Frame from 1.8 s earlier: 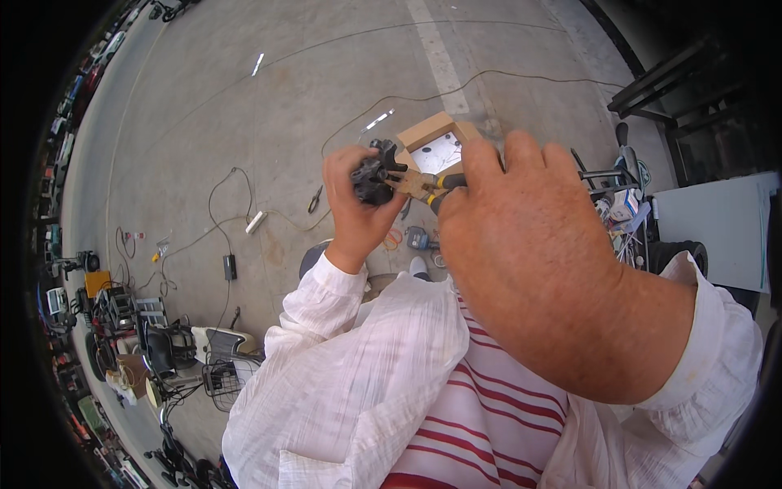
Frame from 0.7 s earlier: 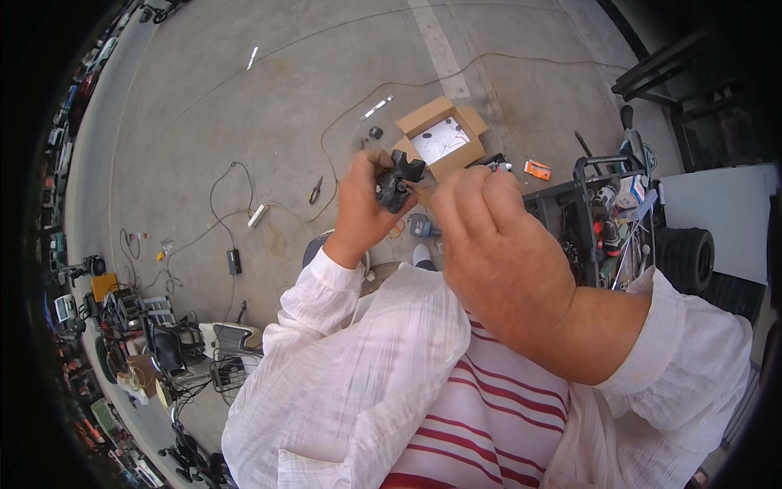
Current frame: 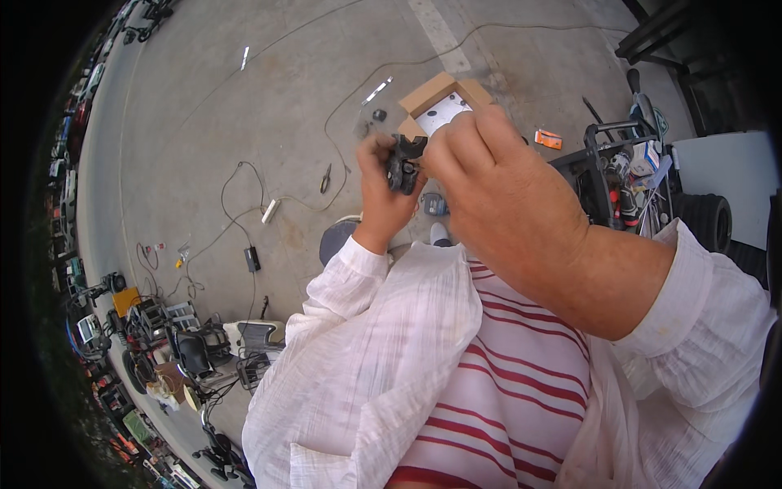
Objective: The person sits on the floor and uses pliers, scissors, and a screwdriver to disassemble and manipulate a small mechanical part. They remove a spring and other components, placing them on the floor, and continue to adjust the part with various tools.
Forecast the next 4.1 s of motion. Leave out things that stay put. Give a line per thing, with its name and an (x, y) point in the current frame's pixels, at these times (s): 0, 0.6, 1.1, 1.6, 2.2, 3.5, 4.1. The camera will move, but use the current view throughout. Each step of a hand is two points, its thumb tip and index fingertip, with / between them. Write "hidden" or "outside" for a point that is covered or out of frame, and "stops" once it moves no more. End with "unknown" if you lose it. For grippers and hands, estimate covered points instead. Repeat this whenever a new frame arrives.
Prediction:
black brake master cylinder body: (404, 164) (423, 161) (430, 173) (432, 187) (429, 187) (433, 176) (409, 170)
rusty long-nose pliers with black and yellow handles: (439, 164) (450, 155) (460, 165) (460, 181) (454, 183) (470, 163) (464, 144)
left hand: (429, 168)/(391, 139) (449, 168)/(417, 138) (455, 184)/(427, 152) (457, 198)/(431, 163) (452, 198)/(427, 165) (455, 187)/(445, 164) (427, 176)/(419, 159)
right hand: (495, 199)/(488, 175) (506, 173)/(499, 152) (513, 174)/(508, 162) (506, 181)/(502, 169) (506, 182)/(495, 163) (525, 158)/(517, 153) (538, 144)/(525, 134)

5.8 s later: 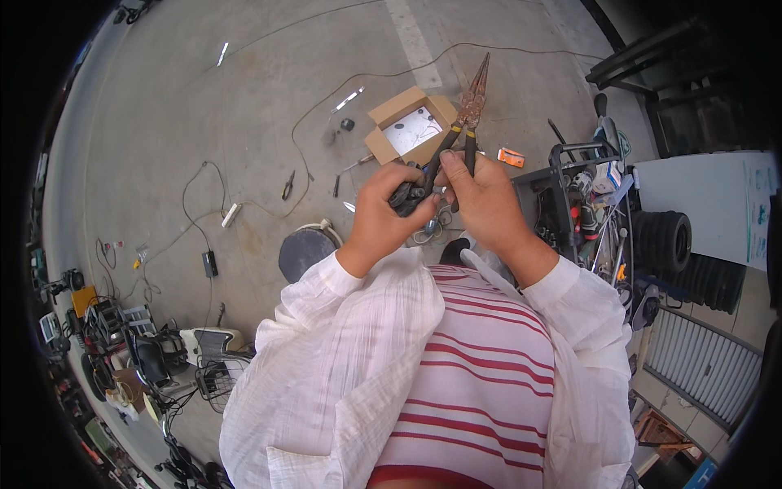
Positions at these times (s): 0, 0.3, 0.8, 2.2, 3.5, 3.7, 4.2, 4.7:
black brake master cylinder body: (407, 197) (405, 208) (405, 192) (375, 173) (370, 180) (362, 186) (373, 214) (400, 230)
rusty long-nose pliers with black and yellow handles: (470, 109) (470, 125) (495, 128) (426, 165) (447, 164) (433, 181) (443, 211) (469, 241)
small metal circlip: hidden hidden hidden hidden (397, 164) (381, 175) hidden hidden
left hand: (438, 206)/(423, 187) (433, 218)/(421, 201) (433, 206)/(423, 188) (402, 177)/(389, 157) (397, 185)/(385, 170) (383, 187)/(378, 167) (399, 223)/(392, 202) (423, 246)/(423, 224)
right hand: (448, 153)/(438, 175) (466, 164)/(466, 197) (506, 182)/(474, 171) (490, 198)/(485, 172) (506, 195)/(515, 181) (478, 208)/(490, 192) (491, 234)/(490, 224) (500, 264)/(493, 264)

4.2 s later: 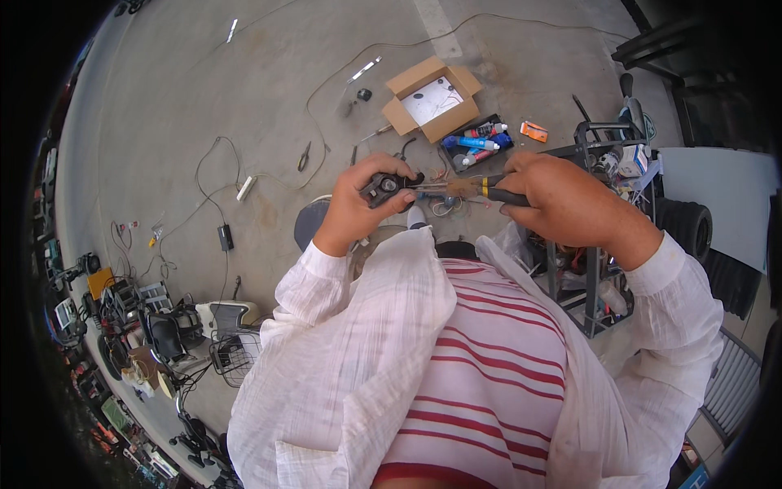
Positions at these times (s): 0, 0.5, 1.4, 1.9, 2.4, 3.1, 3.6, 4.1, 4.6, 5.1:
black brake master cylinder body: (386, 188) (415, 206) (334, 69) (365, 143) (366, 140) (366, 140) (366, 140) (366, 140) (369, 141) (380, 129)
rusty long-nose pliers with black and yellow handles: (462, 187) (482, 219) (360, 121) (402, 157) (398, 141) (345, 175) (390, 144) (406, 150) (410, 152) (400, 150)
left hand: (414, 198)/(407, 176) (440, 224)/(440, 200) (337, 79)/(346, 73) (369, 147)/(367, 143) (398, 111)/(406, 115) (314, 127)/(323, 132) (330, 96)/(331, 96) (339, 97)/(336, 95) (365, 143)/(370, 134) (378, 133)/(383, 127)
right hand: (513, 214)/(513, 203) (522, 247)/(515, 245) (375, 99)/(366, 117) (400, 147)/(388, 150) (396, 146)/(386, 152) (345, 188)/(335, 197) (381, 160)/(371, 160) (390, 156)/(382, 157) (391, 156)/(384, 154) (388, 158)/(387, 153)

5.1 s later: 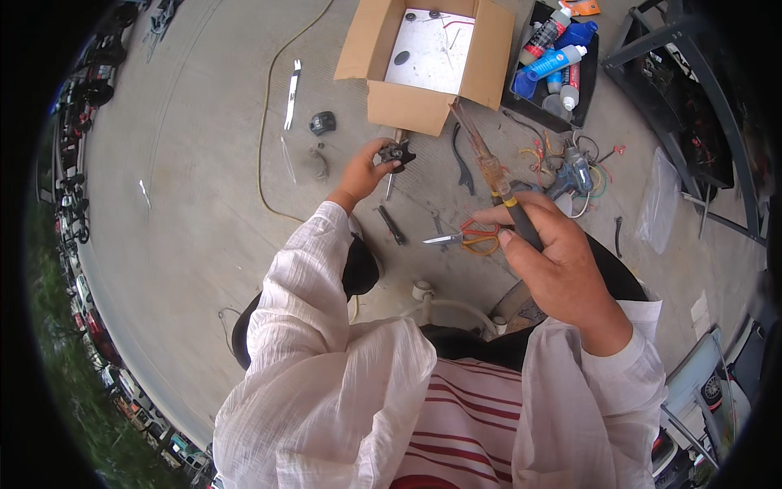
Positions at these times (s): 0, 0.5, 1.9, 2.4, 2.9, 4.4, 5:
black brake master cylinder body: (395, 154) (378, 252) (302, 232) (381, 274) (311, 211) (240, 161) (149, 202)
rusty long-nose pliers with black and yellow handles: (494, 174) (412, 116) (424, 243) stops
piston with coil spring: hidden hidden hidden hidden (447, 224) (399, 179) (297, 168)
left hand: (395, 164)/(394, 146) (391, 244)/(382, 207) (334, 222)/(327, 182) (399, 285)/(395, 241) (345, 211)/(328, 183) (246, 146)/(234, 126) (134, 226)/(140, 211)
right hand: (509, 236)/(491, 219) (415, 238)/(428, 205) (396, 199)/(420, 189) (402, 275)/(425, 266) (489, 214)/(508, 233) (450, 199)/(445, 204) (323, 161)/(334, 154)

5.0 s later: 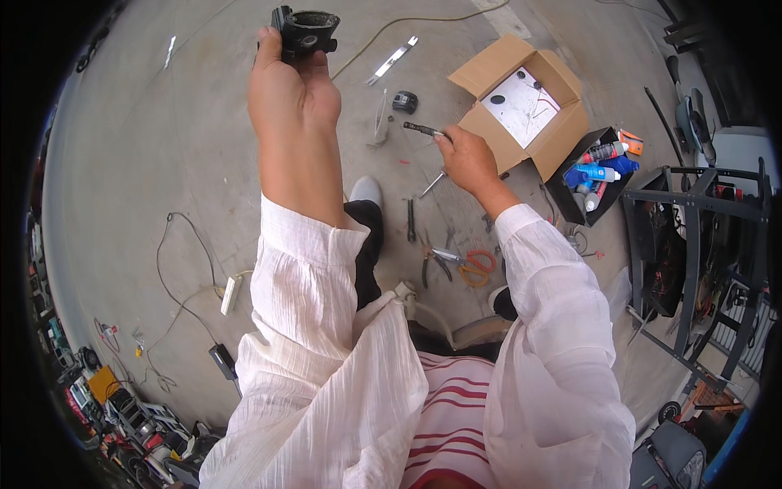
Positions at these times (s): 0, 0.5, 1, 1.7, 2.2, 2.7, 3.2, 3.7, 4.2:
black brake master cylinder body: (305, 33) (280, 41) (277, 45) (274, 48) (286, 56) (329, 127) (332, 102) stops
piston with coil spring: (423, 128) (383, 106) hidden hidden hidden (344, 64) (344, 64) (344, 64) (339, 70)
left hand: (263, 36)/(277, 32) (249, 49)/(263, 41) (250, 53)/(264, 44) (248, 56)/(259, 48) (237, 54)/(255, 49) (342, 126)/(334, 143) (373, 114)/(376, 116) (372, 120)/(372, 118) (337, 82)/(339, 78)
right hand: (439, 139)/(446, 139) (395, 108)/(406, 111) (397, 110)/(409, 113) (391, 120)/(400, 120) (398, 124)/(411, 121) (383, 109)/(399, 99) (378, 119)/(381, 125) (381, 130)/(381, 127) (401, 120)/(402, 117)

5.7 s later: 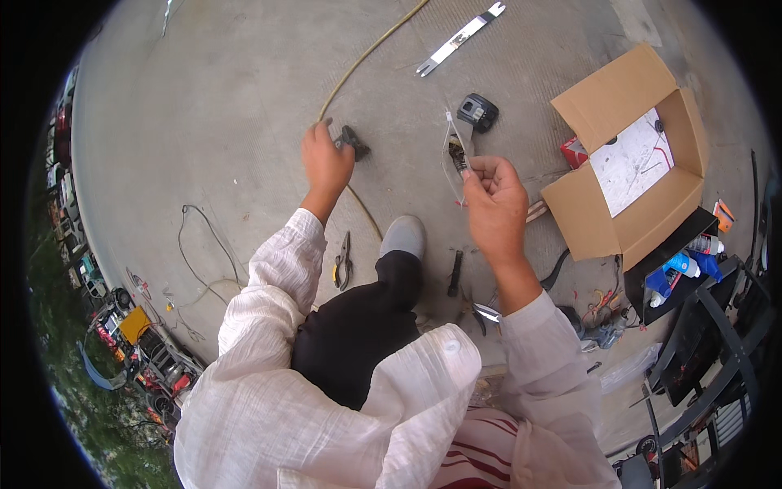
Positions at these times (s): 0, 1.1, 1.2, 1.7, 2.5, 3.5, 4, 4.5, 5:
black brake master cylinder body: (352, 143) (478, 449) (485, 467) outside outside outside outside (521, 358) (625, 238)
small clear plastic bag: (457, 156) (476, 180) stops
left hand: (342, 143)/(332, 121) (452, 455)/(480, 429) (467, 477)/(488, 450) outside outside outside outside/(553, 465) outside/(490, 471) outside/(456, 477)
right hand: (467, 173)/(470, 169) (507, 480)/(538, 474) (502, 488)/(536, 484) outside outside outside outside/(543, 474) (519, 353)/(509, 356) (621, 236)/(608, 236)

